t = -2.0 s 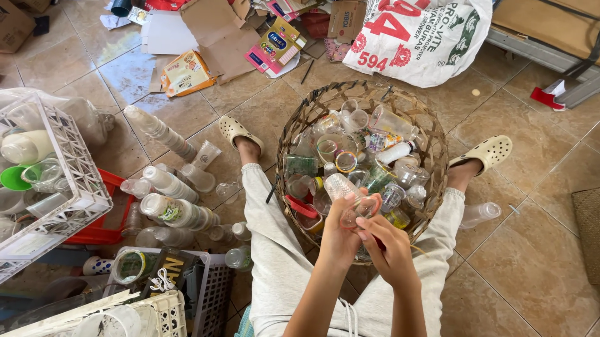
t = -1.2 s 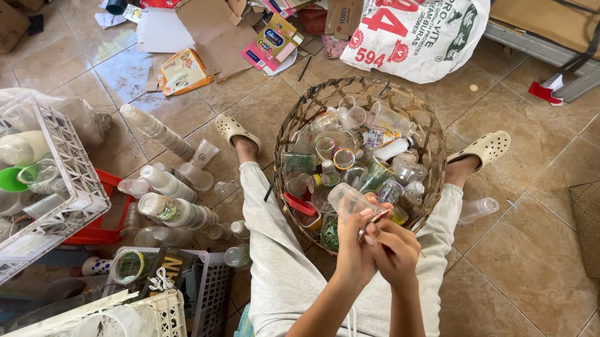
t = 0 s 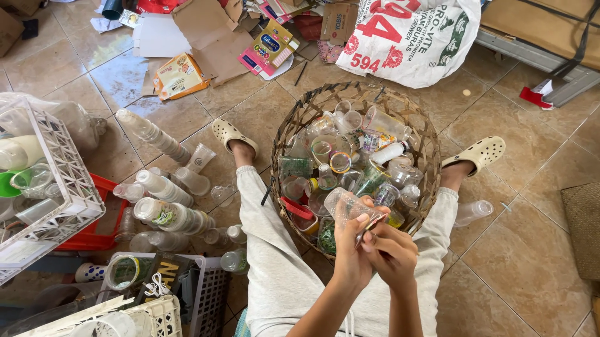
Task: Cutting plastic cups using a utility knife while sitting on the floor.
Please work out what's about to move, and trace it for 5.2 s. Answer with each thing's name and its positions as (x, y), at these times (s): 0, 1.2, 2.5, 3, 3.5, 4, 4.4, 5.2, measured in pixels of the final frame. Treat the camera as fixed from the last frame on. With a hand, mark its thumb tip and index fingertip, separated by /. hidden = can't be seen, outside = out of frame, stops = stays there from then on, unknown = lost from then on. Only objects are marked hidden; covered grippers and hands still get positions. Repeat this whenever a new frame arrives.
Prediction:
clear textured plastic cup: (352, 212) (347, 209) (341, 206) (345, 202) (329, 197) (337, 198) (339, 199) (342, 208)
red utility knife: (372, 226) (368, 223) (366, 228) (371, 218) (394, 248) (396, 248) (403, 246) (400, 244)
left hand: (363, 219)/(361, 200) (359, 218)/(357, 196) (351, 214)/(349, 193) (356, 210)/(363, 196) (329, 197)/(340, 188) (324, 194)/(346, 187) (325, 199)/(340, 176) (351, 210)/(339, 191)
right hand: (362, 241)/(366, 243) (357, 239)/(361, 242) (355, 231)/(357, 229) (374, 217)/(376, 207) (422, 220)/(406, 228) (410, 220)/(399, 197) (403, 226)/(400, 206) (370, 234)/(370, 224)

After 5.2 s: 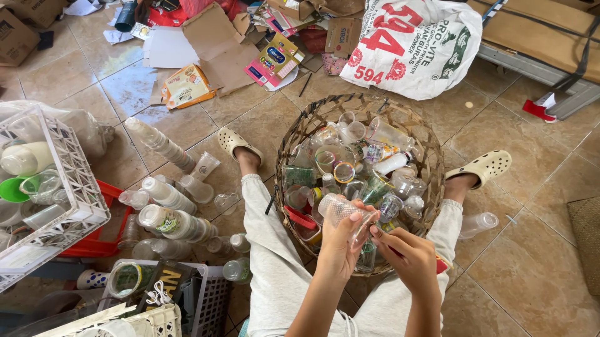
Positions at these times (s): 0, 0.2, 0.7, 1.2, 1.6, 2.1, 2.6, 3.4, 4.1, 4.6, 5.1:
clear textured plastic cup: (346, 214) (346, 214) (347, 214) (352, 215) (340, 222) (347, 218) (344, 219) (316, 209) (314, 209) (319, 210) (331, 213)
red utility knife: (403, 251) (404, 249) (406, 245) (397, 248) (393, 256) (403, 247) (401, 243) (385, 246) (387, 241) (390, 235) (393, 250)
left hand: (355, 217)/(343, 198) (355, 213)/(353, 201) (360, 213)/(360, 205) (351, 222)/(347, 193) (339, 223)/(335, 198) (349, 210)/(347, 201) (340, 204)/(353, 207) (300, 196)/(310, 193) (297, 195)/(305, 192) (302, 196)/(311, 192) (328, 207)/(321, 193)
right hand: (374, 241)/(373, 231) (373, 240)/(374, 230) (376, 236)/(375, 227) (378, 249)/(373, 232) (367, 253)/(365, 245) (376, 239)/(375, 229) (375, 234)/(372, 226) (367, 249)/(361, 230) (369, 245)/(373, 240) (373, 236)/(375, 219) (363, 243)/(367, 224)

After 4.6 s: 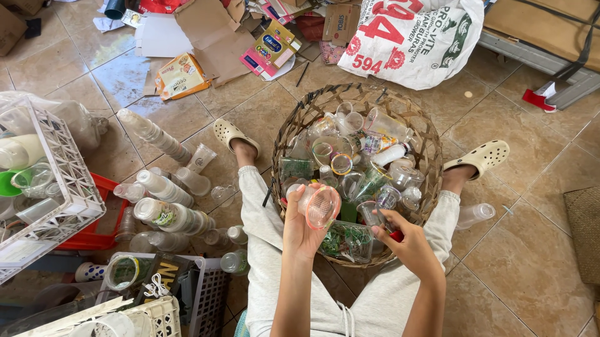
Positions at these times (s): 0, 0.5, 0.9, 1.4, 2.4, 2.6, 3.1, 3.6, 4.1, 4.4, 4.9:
clear textured plastic cup: (319, 204) (330, 207) (337, 215) (339, 217) (361, 216) (365, 217) (362, 214) (353, 210) (358, 215) (362, 213) (357, 217)
red utility knife: (390, 229) (393, 244) (393, 247) (396, 251) (390, 255) (392, 253) hidden hidden hidden hidden hidden
left hand: (301, 190)/(311, 186) (327, 201)/(320, 187) (356, 219)/(317, 196) (356, 219)/(318, 196) (363, 223)/(352, 189) (371, 224)/(364, 193) (368, 221)/(360, 191) (357, 213)/(352, 190) (368, 219)/(356, 194) (370, 219)/(359, 193) (370, 220)/(357, 198)
right hand: (373, 230)/(375, 213) (363, 238)/(367, 218) (363, 242)/(367, 233) (369, 242)/(366, 237) (362, 255)/(370, 248) (364, 254)/(371, 250) (362, 248)/(368, 244) (360, 241)/(365, 234) (374, 237)/(377, 230) (371, 242)/(375, 236) (376, 235)/(379, 229)

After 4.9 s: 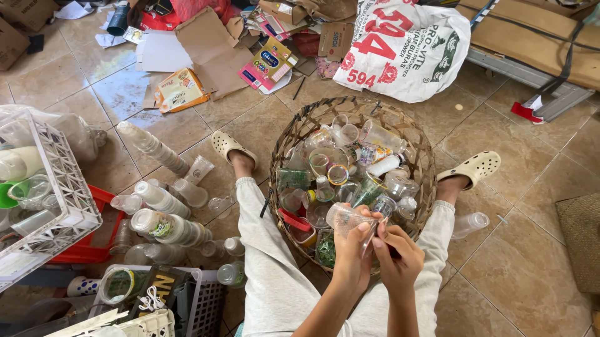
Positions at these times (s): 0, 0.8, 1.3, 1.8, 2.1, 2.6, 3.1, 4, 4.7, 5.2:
clear textured plastic cup: (352, 224) (351, 219) (343, 214) (350, 218) (350, 218) (353, 225) stops
red utility knife: hidden (381, 253) (372, 251) (380, 250) (381, 254) (392, 248) (393, 247) (389, 246) (385, 255) (380, 256)
left hand: (365, 226)/(353, 205) (360, 223)/(349, 201) (348, 217)/(342, 197) (357, 220)/(354, 205) (356, 221)/(347, 201) (363, 229)/(348, 202) (364, 236)/(344, 203) (359, 238)/(346, 201) (356, 240)/(342, 200) (358, 235)/(344, 197)
right hand: (371, 241)/(374, 235) (362, 247)/(366, 238) (354, 243)/(355, 235) (364, 242)/(366, 239) (363, 248)/(365, 241) (376, 239)/(377, 234) (376, 242)/(377, 239) (375, 238)/(374, 234) (369, 251)/(372, 245) (379, 236)/(378, 231)

